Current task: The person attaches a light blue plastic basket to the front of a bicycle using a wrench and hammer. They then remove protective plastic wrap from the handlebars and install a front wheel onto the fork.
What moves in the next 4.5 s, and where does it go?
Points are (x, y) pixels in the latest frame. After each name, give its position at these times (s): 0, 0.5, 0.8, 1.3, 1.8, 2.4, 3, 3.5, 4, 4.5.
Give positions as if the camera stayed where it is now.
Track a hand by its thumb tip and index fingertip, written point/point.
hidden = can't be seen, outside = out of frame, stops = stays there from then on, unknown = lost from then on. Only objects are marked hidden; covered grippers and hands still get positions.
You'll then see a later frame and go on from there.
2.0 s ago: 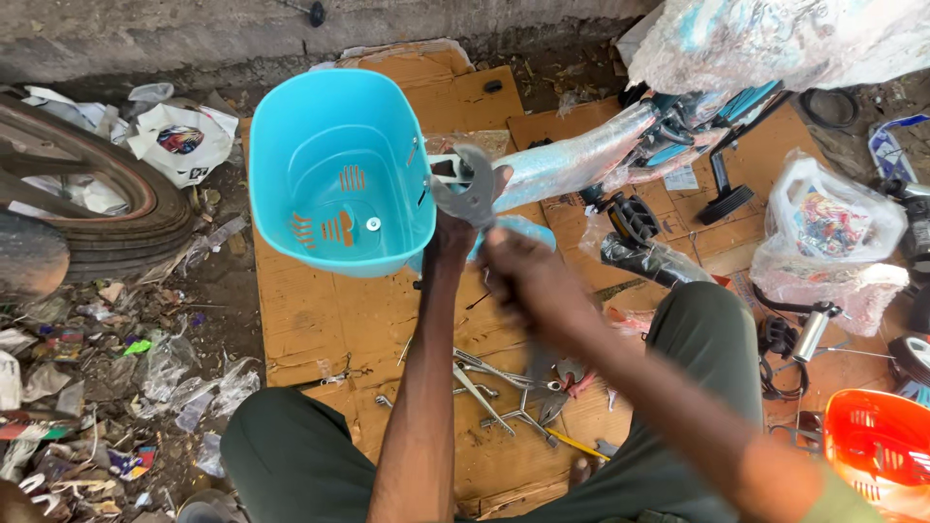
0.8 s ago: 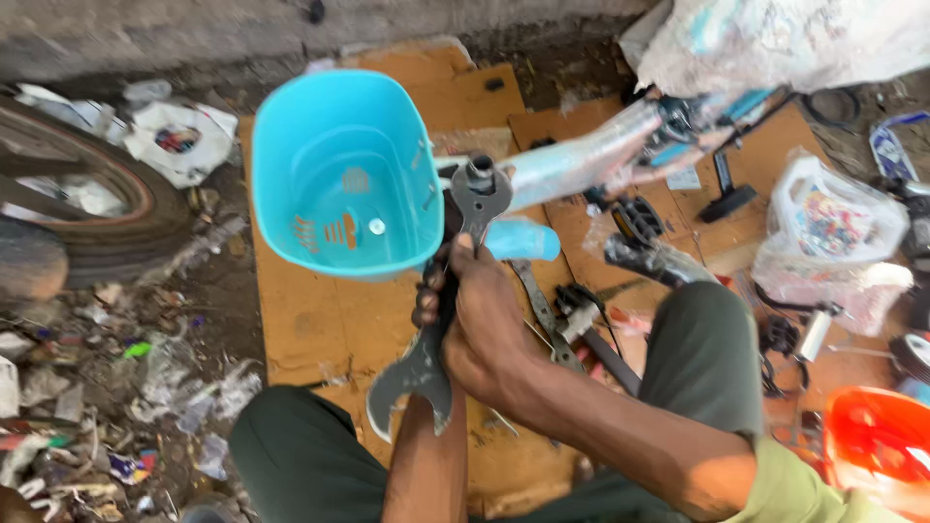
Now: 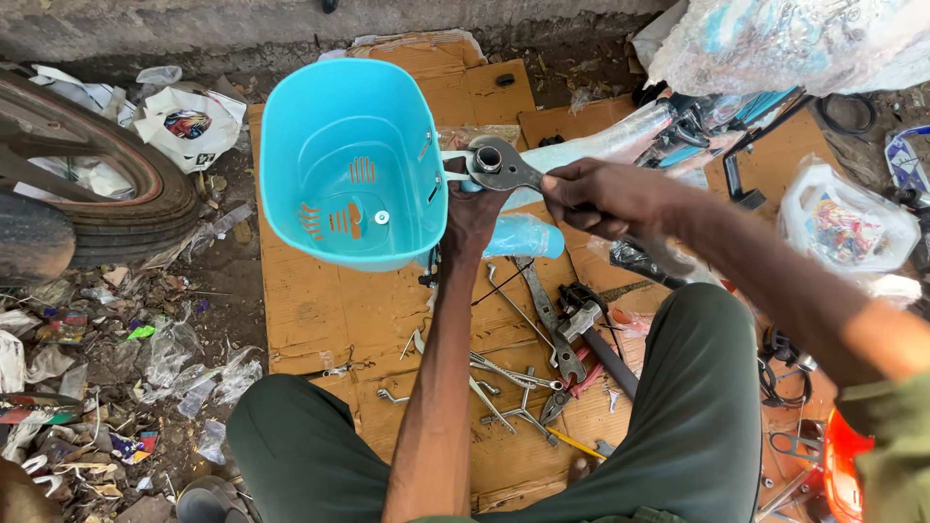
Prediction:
large black double-ended wrench: (584, 212) (433, 283) (523, 272) (587, 221) (506, 302) (554, 248) (552, 258) (586, 167) (483, 283) (536, 313)
plastic-wrapped light blue bicycle: (610, 145) (595, 155) (602, 153) (612, 146) (600, 154) (597, 156) (602, 157) (546, 184) (597, 156) (601, 157)
left hand: (518, 176)/(499, 161) (455, 243)/(469, 240) (505, 190)/(491, 180) (514, 175)/(492, 159) (473, 203)/(466, 186) (507, 190)/(492, 179) (510, 180)/(492, 164) (509, 167)/(493, 146) (506, 221)/(487, 205) (511, 189)/(470, 156)
right hand: (541, 178)/(563, 213) (460, 214)/(477, 210) (517, 228)/(508, 258) (540, 196)/(553, 226) (509, 241)/(497, 270) (524, 199)/(532, 234) (532, 214)/(531, 247) (547, 166)/(577, 197) (499, 221)/(485, 246) (517, 279)/(518, 308)

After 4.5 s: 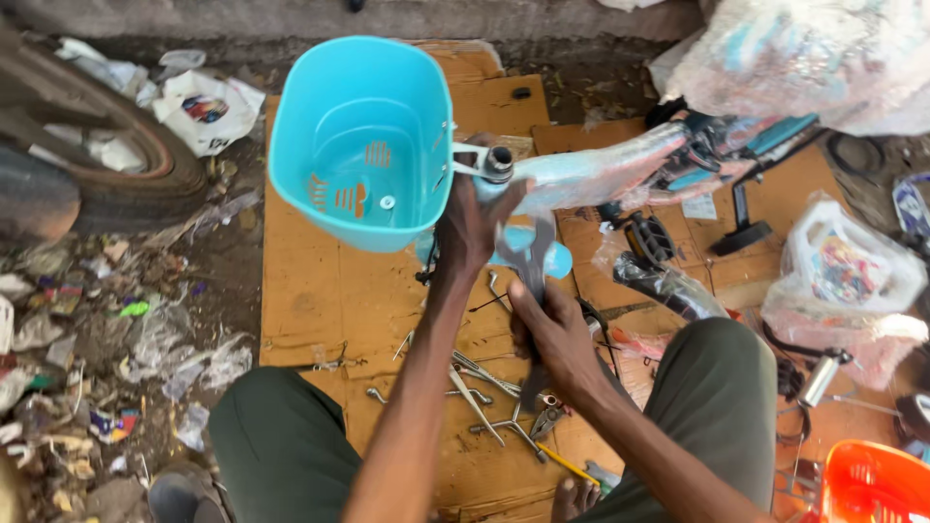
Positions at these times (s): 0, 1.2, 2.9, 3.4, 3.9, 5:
large black double-ended wrench: (533, 320) (505, 397) (505, 397) (505, 397) (505, 397) (615, 246)
plastic-wrapped light blue bicycle: (610, 170) (592, 171) (553, 194) (570, 185) (553, 184) (593, 175)
light blue plastic basket: (360, 142) (358, 133) (384, 181) (369, 181) (355, 201) (367, 150)
left hand: (518, 195)/(480, 158) (418, 228)/(407, 219) (473, 256)/(472, 233) (471, 250)/(469, 235) (479, 250)/(456, 223) (485, 245)/(460, 220)
right hand: (517, 284)/(515, 315) (511, 272)/(524, 219) (410, 122)/(381, 89) (367, 45)/(325, 58) (570, 156)/(561, 153) (582, 235)/(584, 178)

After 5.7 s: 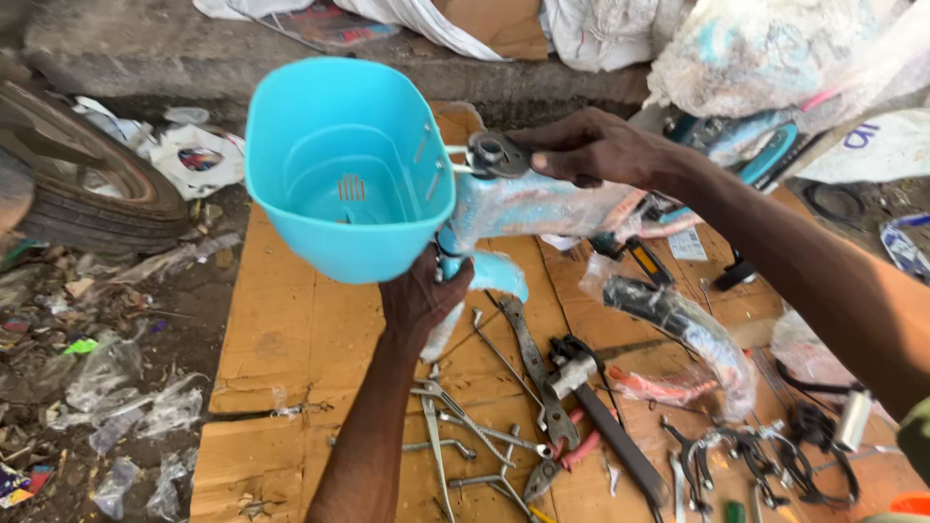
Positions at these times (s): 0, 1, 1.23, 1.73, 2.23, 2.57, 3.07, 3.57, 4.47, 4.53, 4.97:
large black double-ended wrench: (574, 163) (574, 159) (571, 163) (568, 166) (566, 173) (563, 178) (574, 188) (557, 391) (508, 459) stops
plastic-wrapped light blue bicycle: (581, 203) (580, 204) (573, 206) (569, 208) (563, 210) (559, 214) (559, 213) (576, 196) stops
plastic-wrapped black mudguard: (695, 327) (695, 327) (695, 327) (695, 327) (695, 327) (695, 327) (695, 327) (695, 327) (749, 318) (809, 316) (914, 425)
plastic-wrapped red mudguard: (666, 386) (666, 386) (666, 386) (666, 386) (666, 386) (666, 386) (666, 386) (666, 386) (701, 388) (762, 424) outside
left hand: (472, 266)/(444, 236) (470, 265)/(441, 231) (470, 265)/(442, 239) (468, 255)/(444, 238) (474, 258)/(449, 245) (476, 258)/(446, 239) (470, 256)/(445, 240) (476, 282)/(428, 217) (432, 265)/(433, 266) (432, 263)/(433, 263) (431, 263)/(417, 250)
right hand: (535, 164)/(511, 143) (527, 161)/(502, 139) (527, 163)/(502, 141) (530, 170)/(510, 146) (525, 176)/(518, 151) (522, 176)/(520, 150) (536, 162)/(532, 173) (553, 320)/(541, 340) (780, 370)/(792, 343) (837, 387)/(827, 372) (895, 456)/(888, 417)

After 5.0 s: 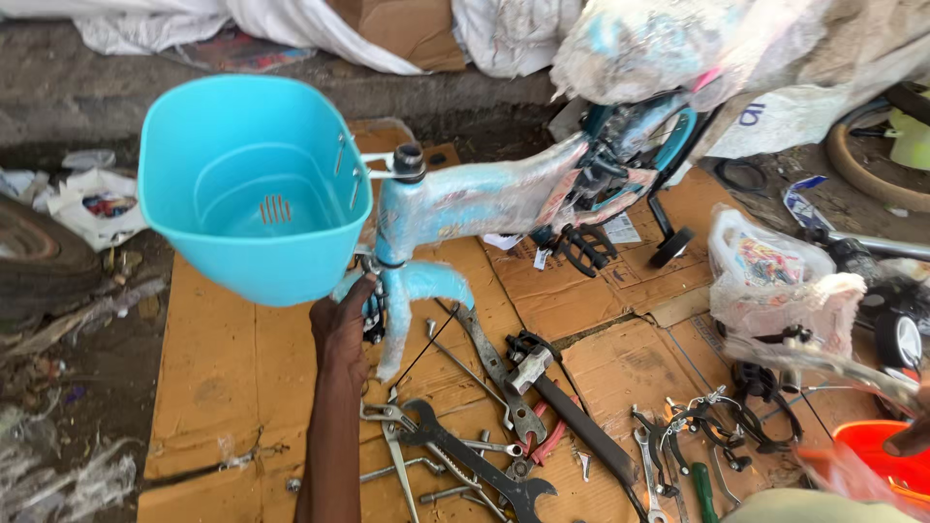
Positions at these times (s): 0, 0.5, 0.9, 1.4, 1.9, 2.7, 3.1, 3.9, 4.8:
large black double-ended wrench: (472, 461) (472, 461) (472, 461) (472, 461) (472, 461) (472, 461) (472, 461) (472, 461) (501, 442)
plastic-wrapped light blue bicycle: (509, 196) (501, 193) (516, 196) (510, 196) (545, 188) (156, 282) (34, 440) (402, 434) (407, 497)
light blue plastic basket: (257, 186) (289, 179) (280, 190) (269, 196) (288, 188) hidden hidden (139, 485) (290, 393)
plastic-wrapped black mudguard: (828, 363) (743, 456) stops
plastic-wrapped red mudguard: (850, 479) (780, 430) stops
silver slip-joint pliers: (395, 450) (395, 450) (395, 450) (395, 450) (395, 450) (395, 450) (395, 450) hidden (437, 443)
left hand: (372, 279)/(357, 269) (375, 274)/(367, 269) (372, 265)/(363, 256) (377, 256)/(363, 246) (412, 267)/(375, 245) outside outside (339, 449)/(340, 418) (263, 512)/(285, 461)
right hand: (820, 396)/(809, 361) (722, 249)/(715, 206) (594, 113)/(641, 121) (570, 116)/(604, 71) (627, 94)/(610, 73) (235, 106)/(261, 110) (0, 154)/(29, 179) (451, 301)/(450, 282) (488, 437)/(468, 394)

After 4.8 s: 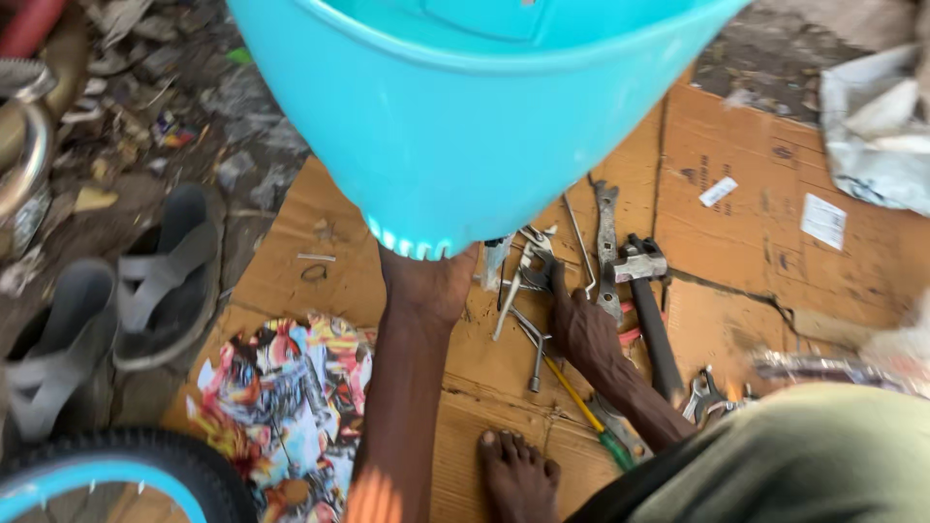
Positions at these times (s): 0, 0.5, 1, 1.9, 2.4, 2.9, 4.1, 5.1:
large black double-ended wrench: (570, 312) (658, 397) (627, 506) stops
plastic-wrapped light blue bicycle: (494, 259) outside outside outside outside (430, 233) (539, 69) (541, 142)
light blue plastic basket: (465, 109) (533, 146) (498, 160) (499, 159) (543, 136) (570, 121) hidden (709, 45)
silver slip-joint pliers: (519, 276) (617, 348) (595, 396) stops
hammer with dark handle: (650, 317) (667, 325) (667, 348) stops
scrap of clear plastic wrap: hidden hidden hidden hidden hidden hidden (548, 297) (525, 280)
left hand: (399, 184)/(430, 164) (441, 233)/(456, 216) (267, 201)/(313, 191) (290, 133)/(317, 164) (314, 64)/outside (425, 271)/(417, 256) (472, 158)/(492, 201) (495, 213)/(496, 248)
right hand: (557, 307)/(565, 264) (646, 413)/(671, 372) (778, 261)/(785, 228) (653, 68)/(631, 52) (708, 26)/(650, 71) (497, 261)/(507, 248) (590, 285)/(593, 279) (530, 287)/(520, 281)

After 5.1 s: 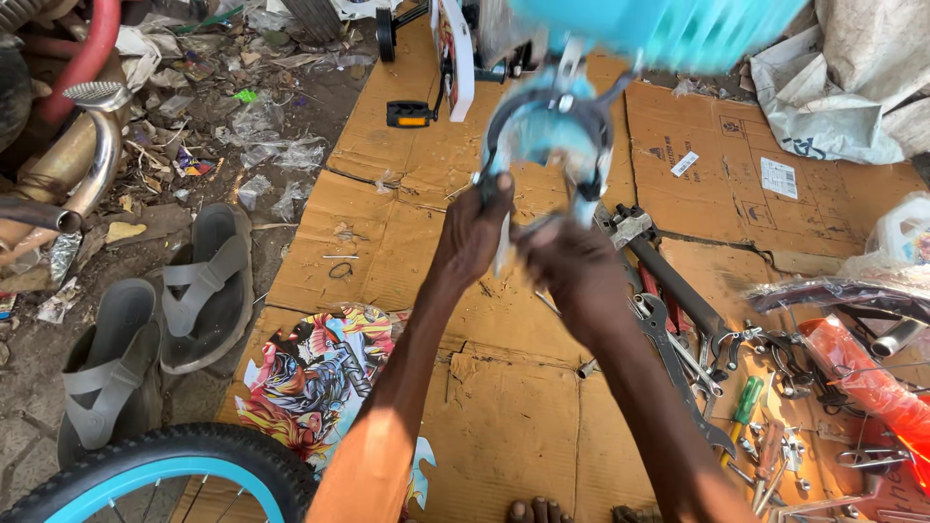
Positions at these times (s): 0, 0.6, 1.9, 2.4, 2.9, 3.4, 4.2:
plastic-wrapped light blue bicycle: (538, 109) (511, 60) (517, 95) (516, 82) (507, 88) (496, 154) (488, 76)
light blue plastic basket: (654, 29) hidden outside outside (575, 32) (535, 70) hidden
scrap of clear plastic wrap: (541, 230) (530, 336) stops
left hand: (507, 177)/(507, 216) (467, 118)/(475, 172) (480, 161)/(476, 179) (473, 149)/(471, 160) (467, 158)/(459, 176) (456, 183)/(458, 190) (450, 124)/(456, 173)
right hand: (548, 228)/(539, 224) (545, 286)/(538, 277) (589, 195)/(571, 177) (588, 204)/(586, 206) (551, 276)/(549, 274) (799, 131)/(816, 109) (533, 260)/(535, 249)

